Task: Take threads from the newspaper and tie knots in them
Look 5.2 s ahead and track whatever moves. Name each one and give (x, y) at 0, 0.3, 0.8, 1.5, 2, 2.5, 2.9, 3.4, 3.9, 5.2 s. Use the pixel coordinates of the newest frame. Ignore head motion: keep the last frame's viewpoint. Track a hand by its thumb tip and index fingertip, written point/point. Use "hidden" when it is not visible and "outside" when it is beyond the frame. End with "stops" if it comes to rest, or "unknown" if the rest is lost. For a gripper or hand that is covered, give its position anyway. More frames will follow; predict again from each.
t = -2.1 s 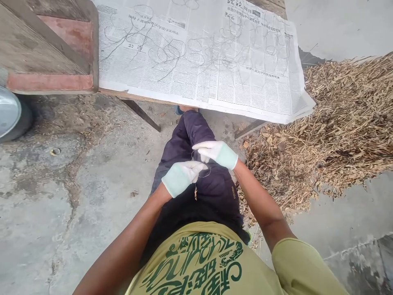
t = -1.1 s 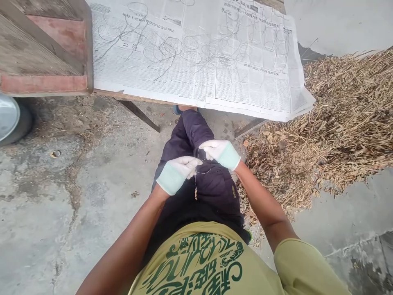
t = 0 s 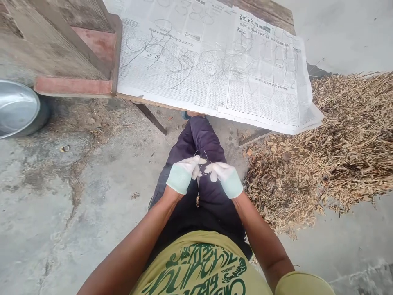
thin grey thread: (201, 160) (198, 161) (199, 160) (206, 163) (206, 166) (205, 163) (210, 160) (209, 157) (206, 161) (210, 159)
left hand: (200, 155)/(205, 162) (202, 160)/(204, 171) (206, 159)/(205, 173) (207, 151)/(205, 160) (206, 151)/(207, 159) (202, 147)/(205, 156) (203, 145)/(211, 154) (207, 146)/(208, 155) (204, 149)/(207, 155) (203, 141)/(209, 150)
right hand: (213, 164)/(206, 169) (215, 164)/(207, 168) (215, 161)/(210, 165) (212, 160)/(208, 165) (209, 166)/(209, 171) (209, 163)/(208, 168) (215, 158)/(212, 164) (215, 160)/(212, 166) (211, 161)/(208, 165) (215, 161)/(215, 172)

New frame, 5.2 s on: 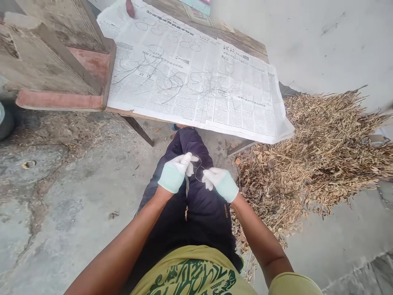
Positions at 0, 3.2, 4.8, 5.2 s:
thin grey thread: hidden hidden (255, 50) (263, 52)

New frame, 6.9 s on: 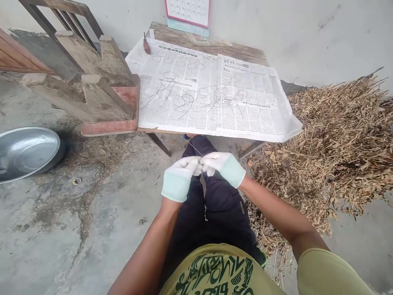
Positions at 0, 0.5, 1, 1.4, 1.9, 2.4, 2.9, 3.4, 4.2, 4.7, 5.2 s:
thin grey thread: (196, 151) (198, 163) (199, 162) (192, 155) (194, 164) (200, 183) (201, 184) (203, 175) (198, 176) (198, 183) (199, 180)
left hand: (198, 159)/(201, 159) (199, 158)/(199, 159) (196, 161)/(199, 165) (192, 158)/(199, 159) (198, 162)/(198, 167) (206, 183)/(202, 187) (205, 183)/(201, 187) (206, 182)/(201, 187) (200, 179)/(195, 185) stops
right hand: (203, 161)/(200, 163) (202, 164)/(199, 168) (204, 164)/(199, 168) (206, 160)/(200, 164) (202, 163)/(199, 167) (202, 171)/(209, 162) (202, 174)/(214, 164) (205, 162)/(218, 160) (202, 164)/(212, 166) (197, 178)/(204, 171) (203, 170)/(212, 168)

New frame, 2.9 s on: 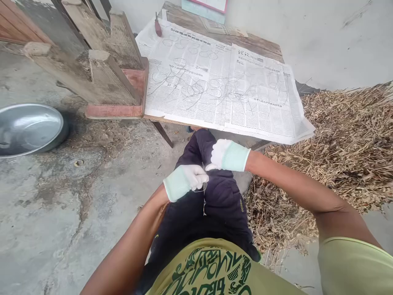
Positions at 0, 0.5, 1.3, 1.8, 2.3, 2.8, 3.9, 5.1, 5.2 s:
thin grey thread: (204, 179) (206, 170) (201, 171) (200, 178) (201, 174) (199, 169) (200, 169) stops
left hand: (208, 178)/(203, 182) (210, 177)/(204, 182) (203, 173)/(198, 179) (203, 178)/(198, 183) (204, 176)/(197, 181) (202, 171)/(196, 175) stops
right hand: (205, 169)/(218, 160) (209, 157)/(222, 156) (206, 159)/(216, 162) (201, 172)/(208, 167) (207, 165)/(216, 164) (209, 162)/(217, 168) (209, 164)/(211, 168) (208, 171)/(206, 175) (208, 171)/(206, 175)

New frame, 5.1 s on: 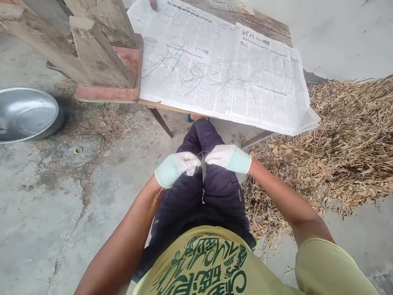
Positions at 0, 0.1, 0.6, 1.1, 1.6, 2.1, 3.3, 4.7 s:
left hand: (201, 161)/(197, 166) (201, 161)/(197, 166) (202, 158)/(199, 163) (194, 152)/(200, 155) (205, 164)/(202, 166) (196, 175)/(200, 172) (203, 170)/(204, 167) (204, 166)/(203, 166)
right hand: (207, 160)/(205, 164) (207, 160)/(205, 165) (205, 161)/(206, 167) (207, 158)/(205, 162) (206, 161)/(203, 163) (212, 158)/(204, 155) (203, 151)/(199, 154) (209, 155)/(203, 154)

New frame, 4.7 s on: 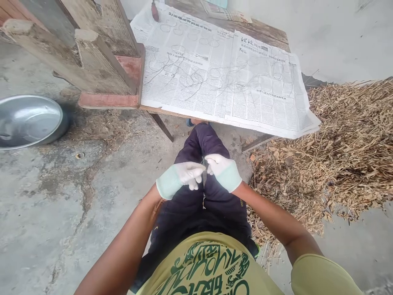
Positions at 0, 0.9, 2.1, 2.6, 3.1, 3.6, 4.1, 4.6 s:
thin grey thread: (205, 166) (208, 160) (208, 152) (207, 149) (207, 162) (203, 168) (202, 167) (199, 163)
left hand: (204, 171)/(204, 170) (209, 164)/(209, 165) (205, 159)/(209, 166) (203, 159)/(206, 164) (199, 148)/(204, 147) (195, 145)/(203, 148) (189, 147)/(198, 150) (184, 145)/(192, 147)
right hand: (209, 159)/(204, 158) (212, 152)/(207, 149) (211, 161)/(208, 163) (212, 157)/(209, 159) (212, 156)/(207, 162) (206, 161)/(202, 162) (206, 159)/(201, 163) (194, 173)/(198, 155)

